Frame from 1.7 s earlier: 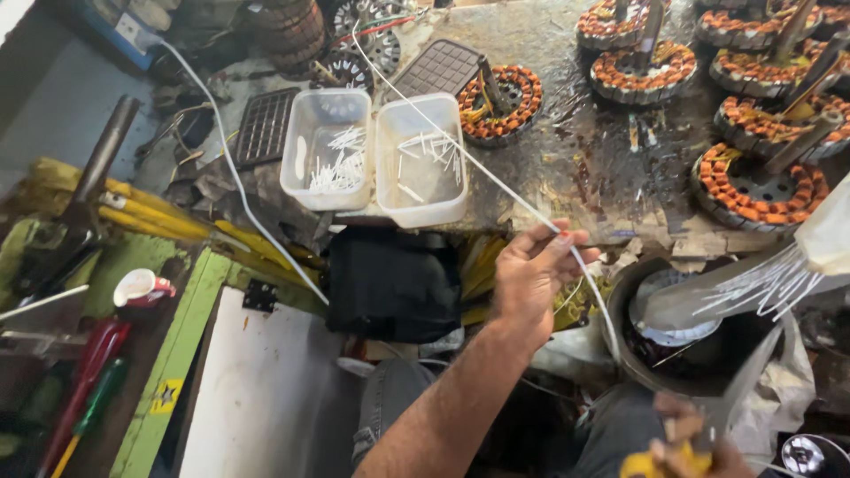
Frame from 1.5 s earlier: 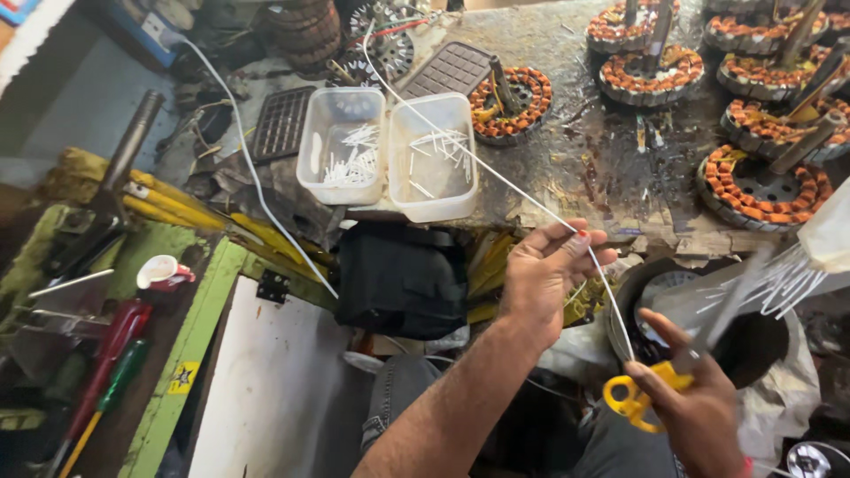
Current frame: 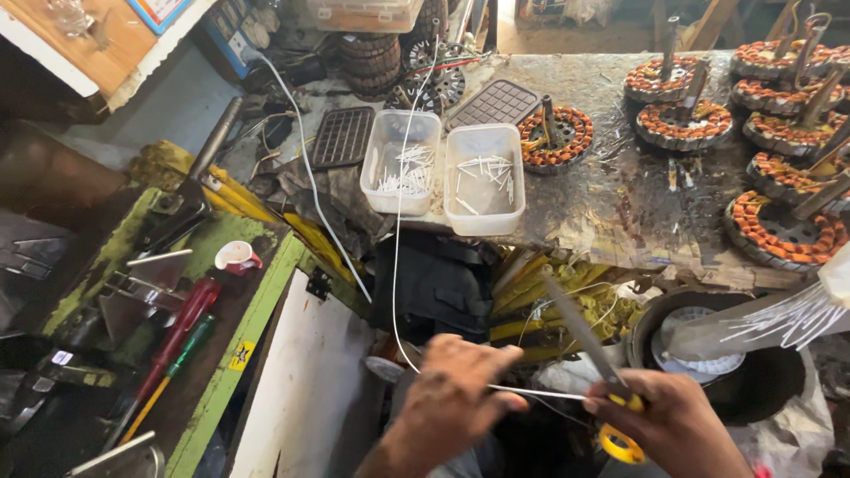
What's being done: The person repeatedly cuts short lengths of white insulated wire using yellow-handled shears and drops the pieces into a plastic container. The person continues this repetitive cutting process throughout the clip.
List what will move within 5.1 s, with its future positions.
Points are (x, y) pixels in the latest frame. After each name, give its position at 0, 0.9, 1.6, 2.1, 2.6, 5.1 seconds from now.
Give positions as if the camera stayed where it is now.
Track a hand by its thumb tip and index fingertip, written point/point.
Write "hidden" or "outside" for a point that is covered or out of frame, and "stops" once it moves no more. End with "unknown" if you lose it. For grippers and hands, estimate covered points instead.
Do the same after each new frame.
yellow-handled shears: (615, 385) (615, 444) (594, 427) (572, 397) (551, 370) hidden
long white insulated wire: (396, 272) (404, 249) (418, 255) (426, 255) (428, 261) (383, 255)
left hand: (517, 403)/(510, 358) (497, 362)/(507, 346) (532, 390)/(543, 379) (551, 404)/(555, 399) (565, 385)/(555, 388) (506, 301)/(506, 301)
right hand: (585, 405)/(593, 394) (549, 462)/(545, 456) (541, 431)/(538, 427) unknown

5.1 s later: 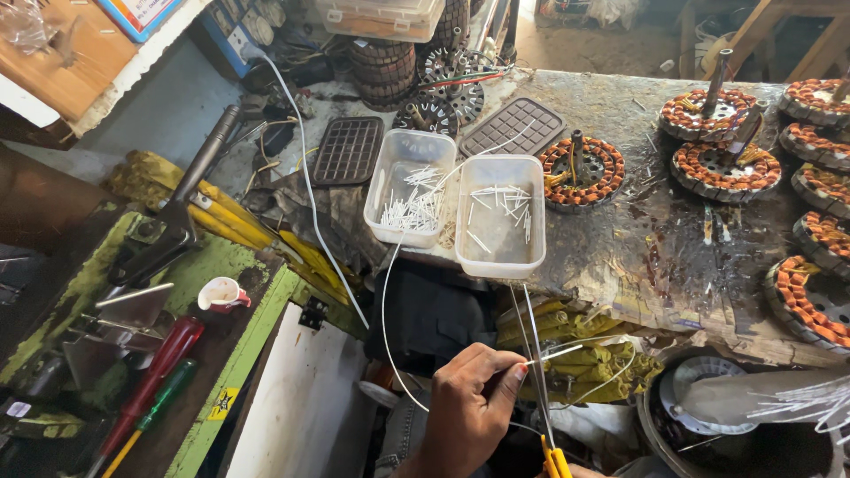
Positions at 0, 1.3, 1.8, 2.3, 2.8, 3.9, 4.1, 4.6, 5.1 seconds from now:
yellow-handled shears: hidden (547, 390) (523, 288) (523, 282) (521, 282) (519, 278) (530, 273) (599, 223) (634, 215)
long white insulated wire: (384, 303) (380, 298) (359, 286) (354, 279) (353, 281) (352, 280) (350, 280) (361, 283) (359, 286)
left hand: (521, 367)/(521, 365) (514, 341)/(512, 339) (494, 247)/(493, 246) (494, 240)/(492, 238) (496, 240)/(494, 236) (492, 239)/(491, 236) (488, 239)/(486, 237) (520, 273)/(521, 262) (504, 286)/(503, 274)

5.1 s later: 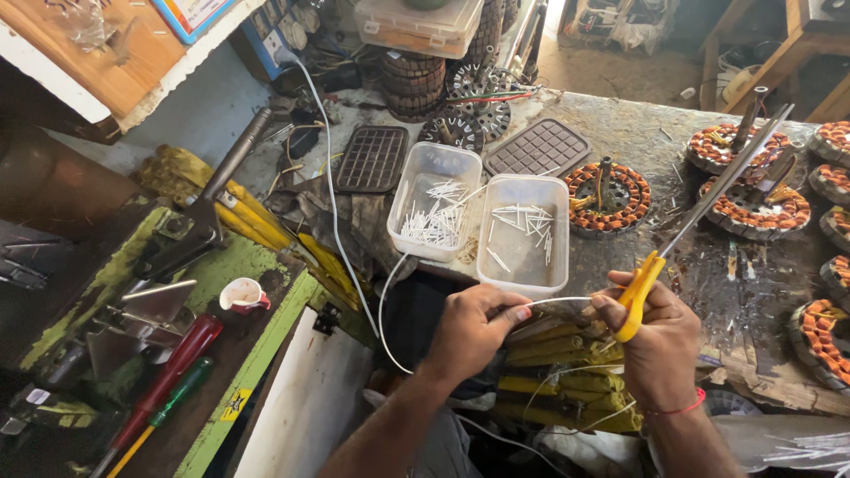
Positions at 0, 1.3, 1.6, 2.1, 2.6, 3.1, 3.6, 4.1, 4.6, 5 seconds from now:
yellow-handled shears: (667, 247) (573, 373) (561, 368) (562, 360) (567, 356) (570, 355) (571, 354) (580, 350) (576, 350) (565, 352)
right hand: (600, 300)/(610, 277) (579, 462)/(554, 420) (570, 459)/(546, 414) (567, 445)/(548, 406) (568, 445)/(551, 402) (570, 442)/(551, 401) (572, 441)/(552, 401) (579, 431)/(562, 395) (576, 438)/(557, 398) (566, 436)/(550, 399)

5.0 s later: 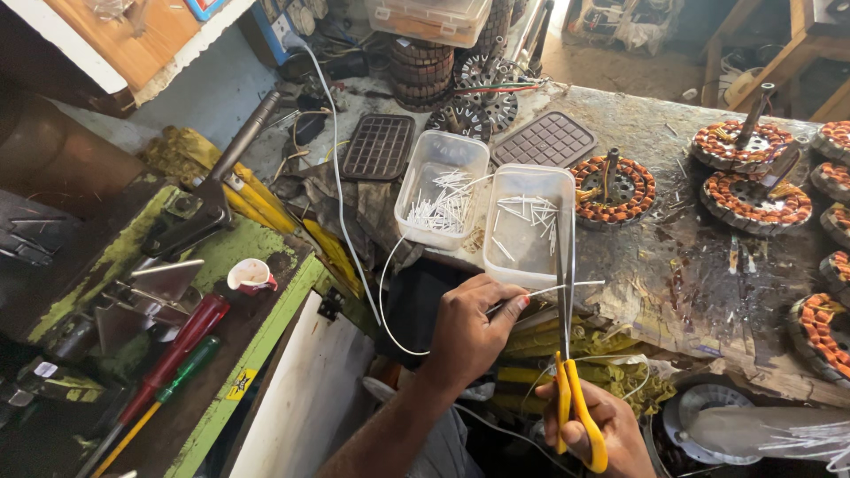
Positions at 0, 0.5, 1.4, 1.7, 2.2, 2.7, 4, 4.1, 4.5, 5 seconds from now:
yellow-handled shears: (564, 344) (561, 343) (542, 290) (555, 285) (577, 275) (570, 340) (551, 331) stops
left hand: (523, 297)/(523, 290) (522, 297)/(522, 291) (506, 252)/(503, 249) (500, 249)/(496, 247) (519, 255)/(516, 247) (519, 255)/(523, 246) (544, 275)/(530, 262) stops
right hand: (566, 425)/(548, 390) (562, 426)/(546, 388) (556, 341)/(536, 342) (562, 329)/(541, 335) (569, 342)/(549, 321) (582, 415)/(543, 385) (550, 403)/(534, 377) stops

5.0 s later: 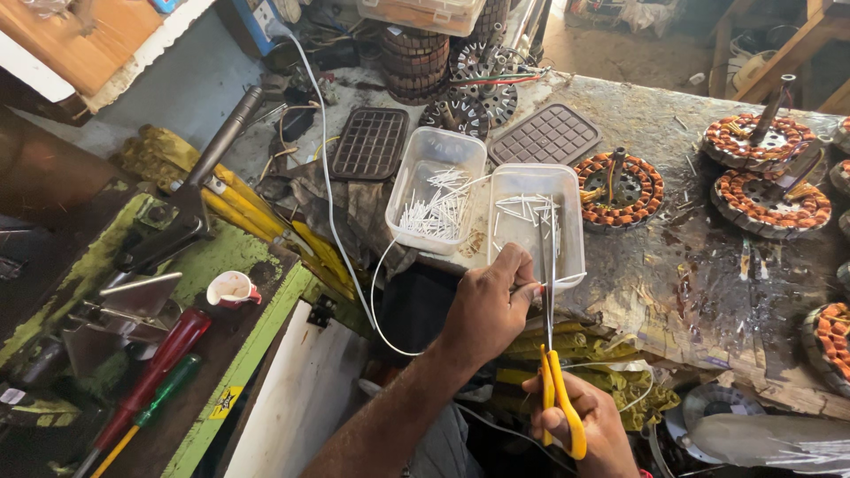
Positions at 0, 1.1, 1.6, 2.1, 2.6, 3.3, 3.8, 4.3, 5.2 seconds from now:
yellow-handled shears: (549, 336) (543, 302) (604, 283) (647, 264) (669, 288) (588, 367) (567, 359) (564, 357) (558, 334)
left hand: (539, 286)/(525, 271) (533, 258)/(519, 245) (541, 268)/(524, 255) (558, 315)/(556, 293) (538, 302)/(538, 293) (552, 297)/(549, 286) (559, 308)/(555, 298) (558, 310)/(556, 301) (547, 286)/(547, 279)
right hand: (548, 415)/(534, 385) (546, 356)/(530, 357) (566, 340)/(562, 318) (581, 317)/(593, 292) (639, 366)/(613, 338) (601, 461)/(557, 412) (579, 448)/(548, 408) (573, 444)/(547, 405) (553, 409)/(544, 385)

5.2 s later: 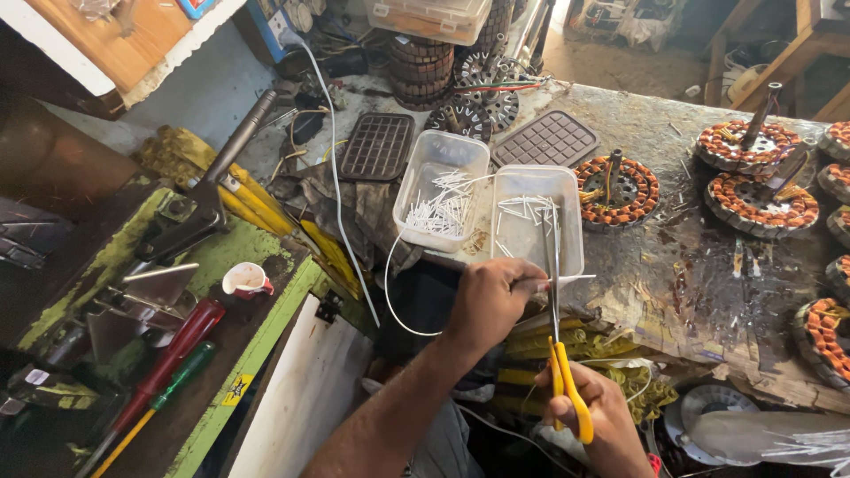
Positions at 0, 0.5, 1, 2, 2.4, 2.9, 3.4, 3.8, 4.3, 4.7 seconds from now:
yellow-handled shears: (555, 329) (552, 329) (558, 333) (558, 327) (539, 285) (541, 283) (546, 283) (567, 281) (632, 261) (703, 252)
left hand: (545, 281)/(544, 275) (542, 282)/(541, 277) (550, 282)/(550, 275) (549, 277)/(548, 272) (530, 243)/(532, 237) (535, 243)/(536, 235) (534, 243)/(534, 235) (534, 241)/(532, 235) (559, 312)/(556, 293) (520, 301)/(523, 297)
right hand: (551, 401)/(542, 380) (527, 406)/(539, 376) (536, 411)/(539, 377) (555, 402)/(543, 375) (543, 338)/(528, 337) (561, 337)/(531, 334) (561, 336)/(540, 333) (573, 334)/(549, 326) (571, 312)/(582, 287) (625, 298)/(639, 278)

